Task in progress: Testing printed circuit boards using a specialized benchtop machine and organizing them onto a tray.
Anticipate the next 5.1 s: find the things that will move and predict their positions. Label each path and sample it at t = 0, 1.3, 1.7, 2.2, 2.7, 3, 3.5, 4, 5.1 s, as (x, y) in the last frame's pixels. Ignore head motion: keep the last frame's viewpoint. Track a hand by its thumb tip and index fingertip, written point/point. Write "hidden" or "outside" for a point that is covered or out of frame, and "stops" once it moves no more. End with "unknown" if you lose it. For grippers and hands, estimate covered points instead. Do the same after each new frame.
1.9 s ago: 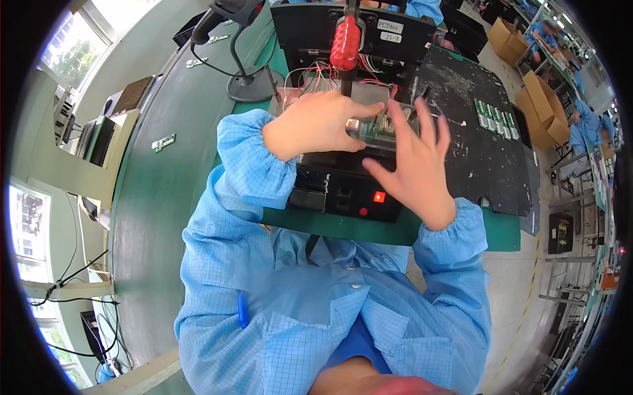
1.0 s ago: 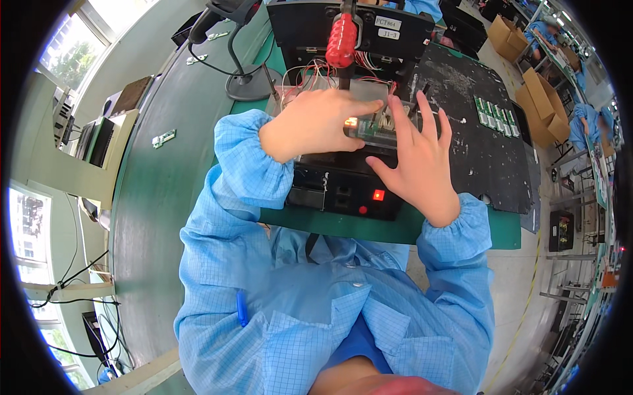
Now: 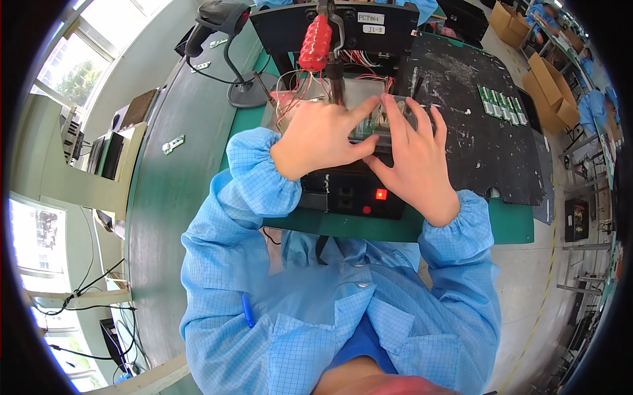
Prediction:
clear acrylic probe plate: (344, 107) (344, 107) (344, 107) (344, 107) (344, 107) (344, 107) (336, 93) stops
green circuit board: (372, 128) (372, 128) (372, 128) (372, 128) (372, 128) (372, 128) (372, 128) (372, 130) (214, 87)
left hand: (365, 138)/(370, 100) (363, 102)/(362, 98) (365, 103)/(364, 102) (367, 104)/(369, 98) (352, 117)/(346, 105) (367, 22)/(345, 14) outside (369, 150)/(362, 141) (212, 83)/(215, 80)
right hand: (373, 155)/(387, 98) (370, 155)/(389, 98) (371, 154)/(389, 97) (370, 152)/(390, 97) (370, 151)/(389, 97) (380, 147)/(401, 97) (451, 197)/(458, 183) (441, 193)/(446, 215) (434, 191)/(435, 203)

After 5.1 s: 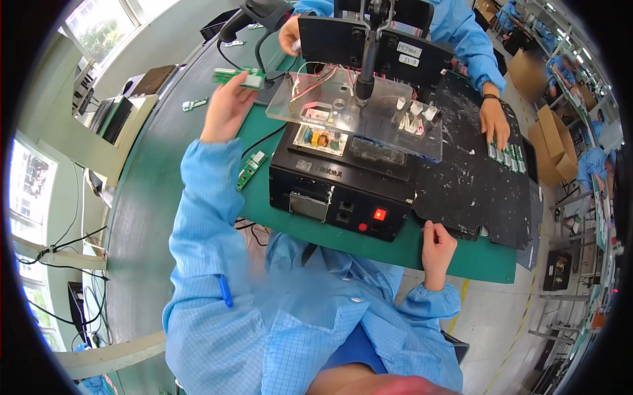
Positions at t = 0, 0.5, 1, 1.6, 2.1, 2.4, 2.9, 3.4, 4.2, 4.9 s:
clear acrylic probe plate: (356, 112) (356, 112) (356, 112) (356, 112) (356, 112) (356, 112) (356, 112) (356, 112) (356, 112) (358, 126)
green circuit board: (239, 78) (249, 77) (261, 73) (279, 45) (286, 45) (233, 93) (176, 157) (163, 153) stops
green circuit board: hidden hidden (498, 147) (498, 147) (498, 147) (498, 147) (495, 151) (474, 186) (359, 146) (377, 151)
left hand: (238, 73)/(242, 71) (253, 73)/(255, 72) (266, 69)/(270, 67) (284, 41)/(292, 41) (284, 45)/(292, 45) (217, 100)/(220, 93) (164, 159)/(164, 151) (201, 142)/(203, 137) (214, 137)/(216, 134) outside
right hand: (428, 221)/(427, 232) (430, 221)/(428, 233) (429, 222)/(427, 232) (429, 221)/(427, 231) (425, 222)/(426, 230) (484, 193)/(483, 192) (491, 163)/(488, 154) (474, 188)/(474, 177) (365, 147)/(364, 133) (424, 252)/(423, 247)

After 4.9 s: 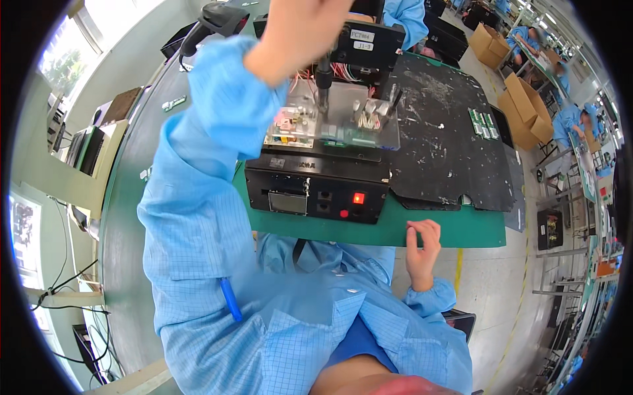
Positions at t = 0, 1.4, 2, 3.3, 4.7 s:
left hand: outside (341, 119)/(358, 112) (342, 122)/(360, 114) (331, 116)/(361, 113) (335, 119)/(354, 114)
right hand: (411, 229)/(409, 224) (376, 119)/(379, 116) (377, 117)/(381, 115) (377, 118)/(379, 114) (365, 117)/(370, 114)

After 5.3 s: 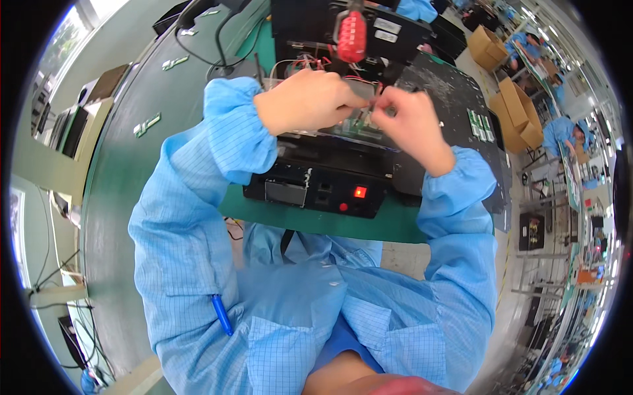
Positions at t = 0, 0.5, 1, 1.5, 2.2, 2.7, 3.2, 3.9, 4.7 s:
left hand: (347, 108)/(362, 104) (347, 111)/(362, 108) (349, 108)/(362, 107) (345, 113)/(361, 106) (355, 101)/(369, 86) (338, 115)/(365, 100) (338, 113)/(360, 100) (338, 118)/(363, 102) (346, 104)/(358, 94)

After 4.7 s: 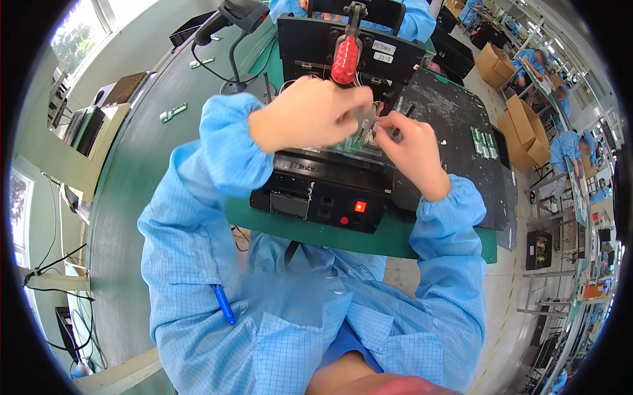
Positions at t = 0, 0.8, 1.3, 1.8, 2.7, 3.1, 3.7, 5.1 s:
red-handled clamp lever: (345, 60) outside hidden hidden hidden hidden hidden (350, 60)
clear acrylic probe plate: (340, 122) (333, 105) (337, 127) stops
green circuit board: (360, 144) (357, 147) (358, 170) (190, 96) (256, 46) (175, 116) (142, 159) (142, 159)
green circuit board: (477, 141) (477, 141) (477, 141) (473, 135) (445, 176) (372, 171) (333, 142) (359, 146)
left hand: (347, 122)/(358, 112) (358, 160)/(353, 142) (343, 177)/(347, 168) (192, 91)/(194, 88) (264, 43)/(271, 43) (179, 118)/(181, 109) (145, 113)/(142, 103) (345, 159)/(368, 121)
right hand: (382, 129)/(384, 119) outside (479, 116)/(481, 119) (466, 139)/(470, 131) (450, 182)/(448, 169) (384, 179)/(383, 161) (342, 142)/(342, 133) (388, 152)/(422, 111)

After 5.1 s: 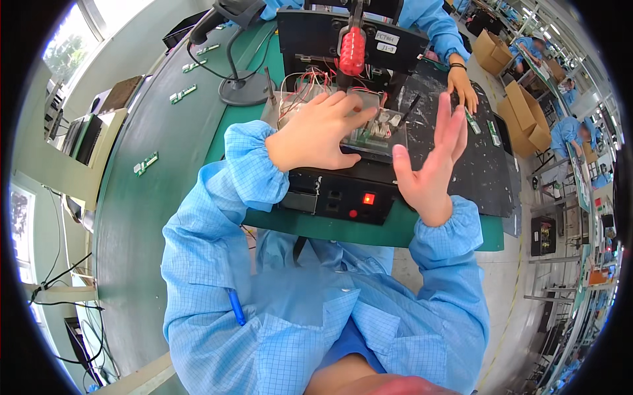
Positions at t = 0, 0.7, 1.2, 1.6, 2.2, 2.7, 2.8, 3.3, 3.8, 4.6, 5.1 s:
right hand: (395, 143)/(428, 101) (361, 157)/(391, 106) (365, 159)/(391, 107) (369, 162)/(394, 110) (373, 156)/(389, 105) (372, 148)/(393, 97) (371, 150)/(392, 100) (382, 139)/(421, 85) (367, 157)/(389, 104) (366, 155)/(388, 102) (370, 159)/(389, 104)

